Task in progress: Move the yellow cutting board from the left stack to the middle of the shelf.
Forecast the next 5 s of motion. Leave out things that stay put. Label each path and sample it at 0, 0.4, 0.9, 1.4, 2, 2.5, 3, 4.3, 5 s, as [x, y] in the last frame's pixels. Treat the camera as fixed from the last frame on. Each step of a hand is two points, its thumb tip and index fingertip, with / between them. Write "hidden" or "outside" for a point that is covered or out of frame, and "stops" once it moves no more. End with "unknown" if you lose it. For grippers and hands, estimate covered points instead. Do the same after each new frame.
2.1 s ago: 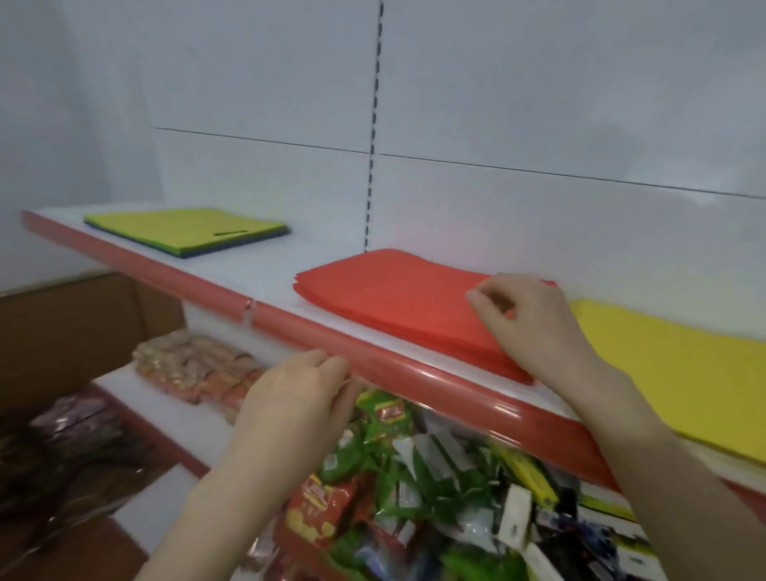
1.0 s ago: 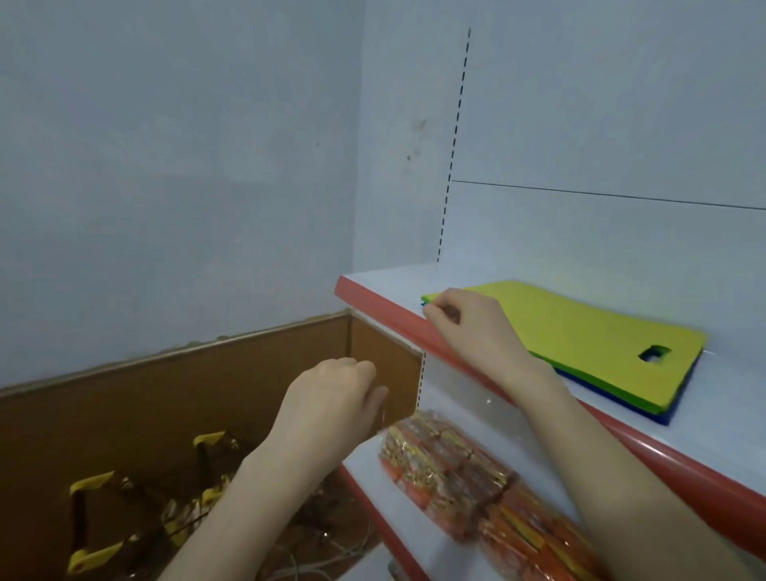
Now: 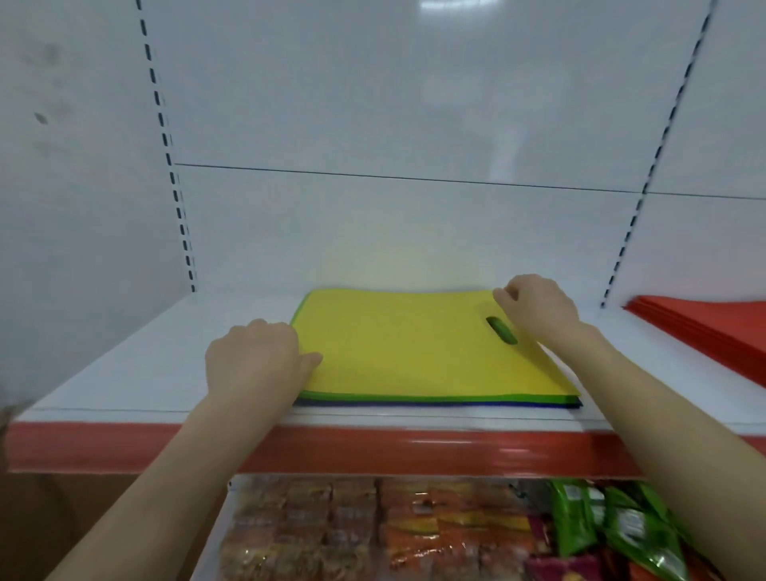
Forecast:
yellow flat bag with cut-out handle: [413, 343] [412, 341] [416, 326] [491, 309] outside outside outside outside outside
left hand: [320, 339]/[278, 341] [315, 342]/[279, 356] [280, 338]/[275, 342] [338, 324]/[321, 335] outside outside outside outside outside
right hand: [501, 287]/[515, 312] [507, 305]/[519, 315] [516, 266]/[530, 283] [632, 244]/[643, 261] outside outside outside outside outside

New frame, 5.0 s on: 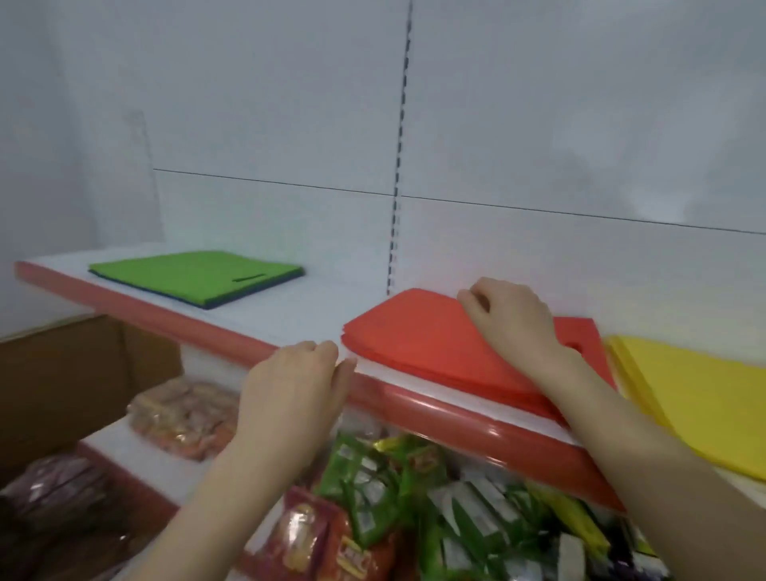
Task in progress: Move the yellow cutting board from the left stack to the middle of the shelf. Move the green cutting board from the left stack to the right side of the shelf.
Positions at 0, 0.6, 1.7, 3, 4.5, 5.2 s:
green flat bag with cut-out handle: [197, 274] [197, 274] [197, 274] [200, 244] hidden outside
left hand: [351, 371]/[327, 386] [91, 296]/[75, 316] [140, 263]/[128, 260] [137, 250]/[121, 246] outside outside
right hand: [461, 284]/[473, 303] [207, 240]/[224, 252] [267, 272]/[269, 285] [295, 234]/[313, 241] unknown

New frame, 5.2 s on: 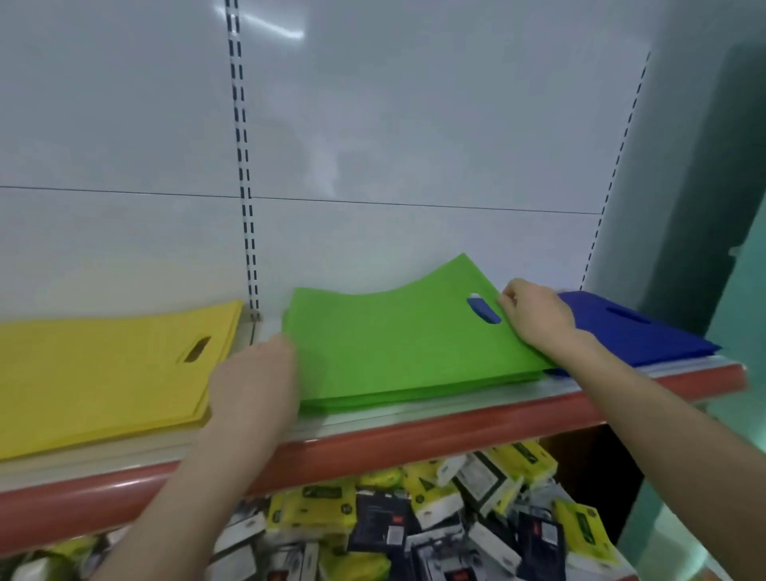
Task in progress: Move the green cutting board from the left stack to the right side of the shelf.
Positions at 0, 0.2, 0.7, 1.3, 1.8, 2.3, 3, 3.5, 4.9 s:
green flat bag with cut-out handle: [405, 340] [402, 348] [402, 348] [270, 365] stops
left hand: [271, 360]/[273, 351] [281, 366]/[281, 359] [286, 366]/[283, 360] outside unknown
right hand: [504, 291]/[508, 297] [492, 307]/[500, 311] [492, 306]/[500, 314] outside unknown

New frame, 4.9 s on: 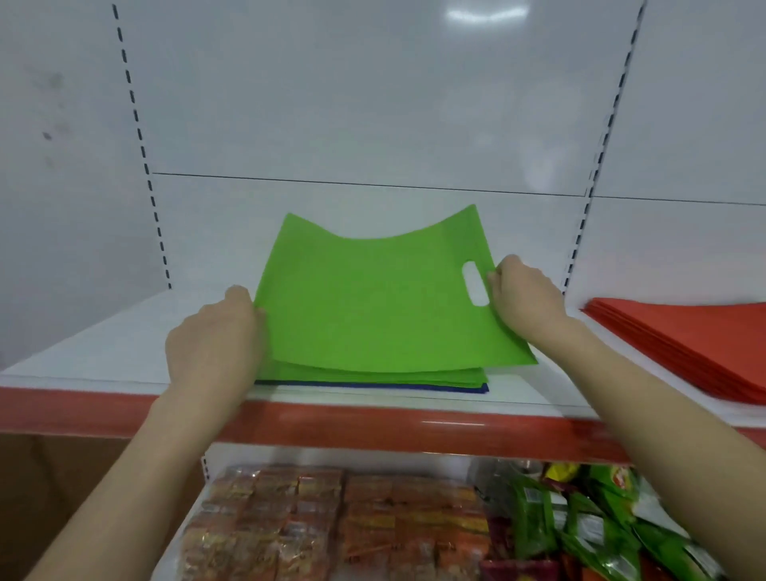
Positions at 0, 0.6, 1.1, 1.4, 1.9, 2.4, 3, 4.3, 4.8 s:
green flat bag with cut-out handle: [381, 301] [740, 364] outside outside outside outside outside outside outside
left hand: [250, 307]/[233, 310] [578, 330]/[549, 334] outside outside outside outside outside outside outside
right hand: [492, 267]/[504, 274] outside unknown

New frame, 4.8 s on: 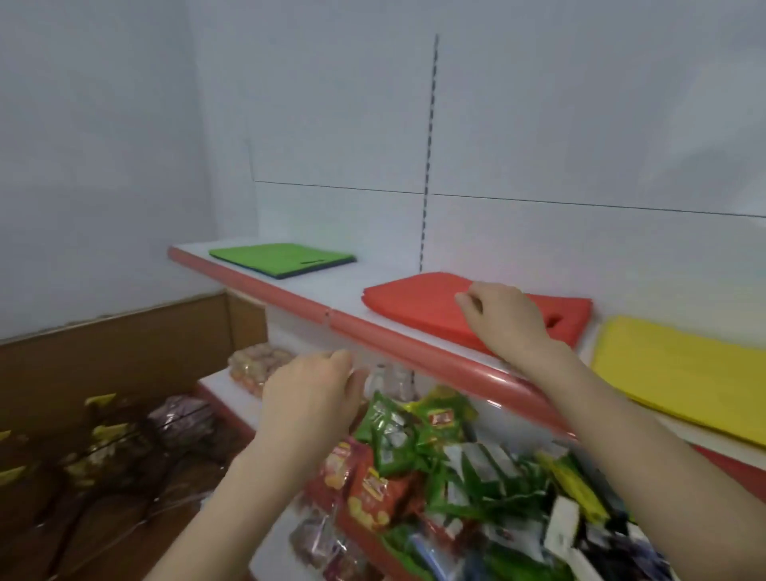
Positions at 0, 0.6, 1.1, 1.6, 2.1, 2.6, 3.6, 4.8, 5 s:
green flat bag with cut-out handle: [283, 258] [283, 258] [283, 258] [283, 258] [283, 258] [280, 262] [321, 257] outside hidden
left hand: [365, 370]/[339, 394] [167, 295]/[162, 303] [197, 254]/[189, 264] [228, 243]/[223, 245] [234, 247]/[234, 245] [215, 263]/[212, 250] [254, 252]/[244, 247] outside outside
right hand: [460, 287]/[470, 308] [223, 266]/[233, 283] [235, 245]/[241, 255] [302, 243]/[307, 251] [332, 255]/[325, 260] [334, 259]/[325, 259] [357, 232]/[372, 240] unknown

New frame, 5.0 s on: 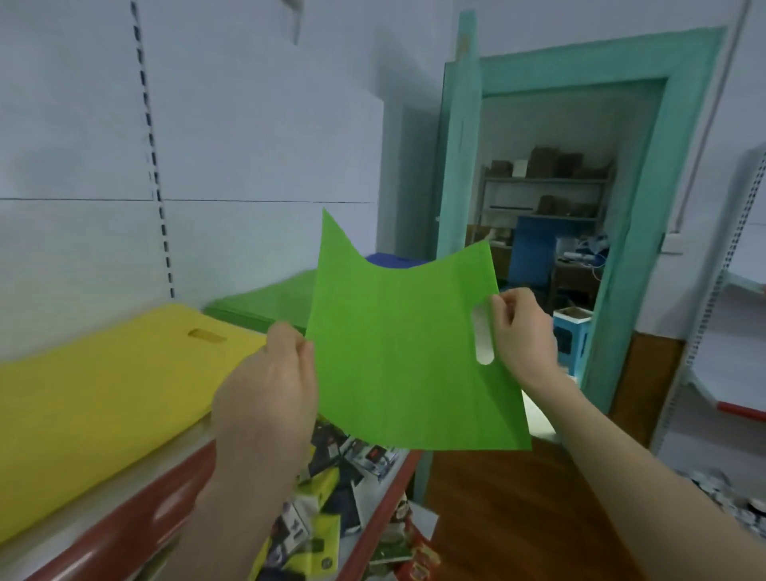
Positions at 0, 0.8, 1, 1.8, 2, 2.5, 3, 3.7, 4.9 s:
green flat bag with cut-out handle: [410, 353] [310, 290] [303, 311] [288, 318] [288, 318] [288, 318] hidden hidden hidden
left hand: [307, 343]/[297, 353] [296, 284]/[289, 296] [281, 311]/[284, 318] [307, 304]/[302, 315] [325, 293]/[306, 308] [140, 491]/[110, 562] unknown
right hand: [495, 292]/[498, 298] [356, 230]/[355, 234] [343, 250]/[343, 253] [347, 251]/[353, 263] [337, 240]/[347, 254] [146, 322]/[161, 346] unknown

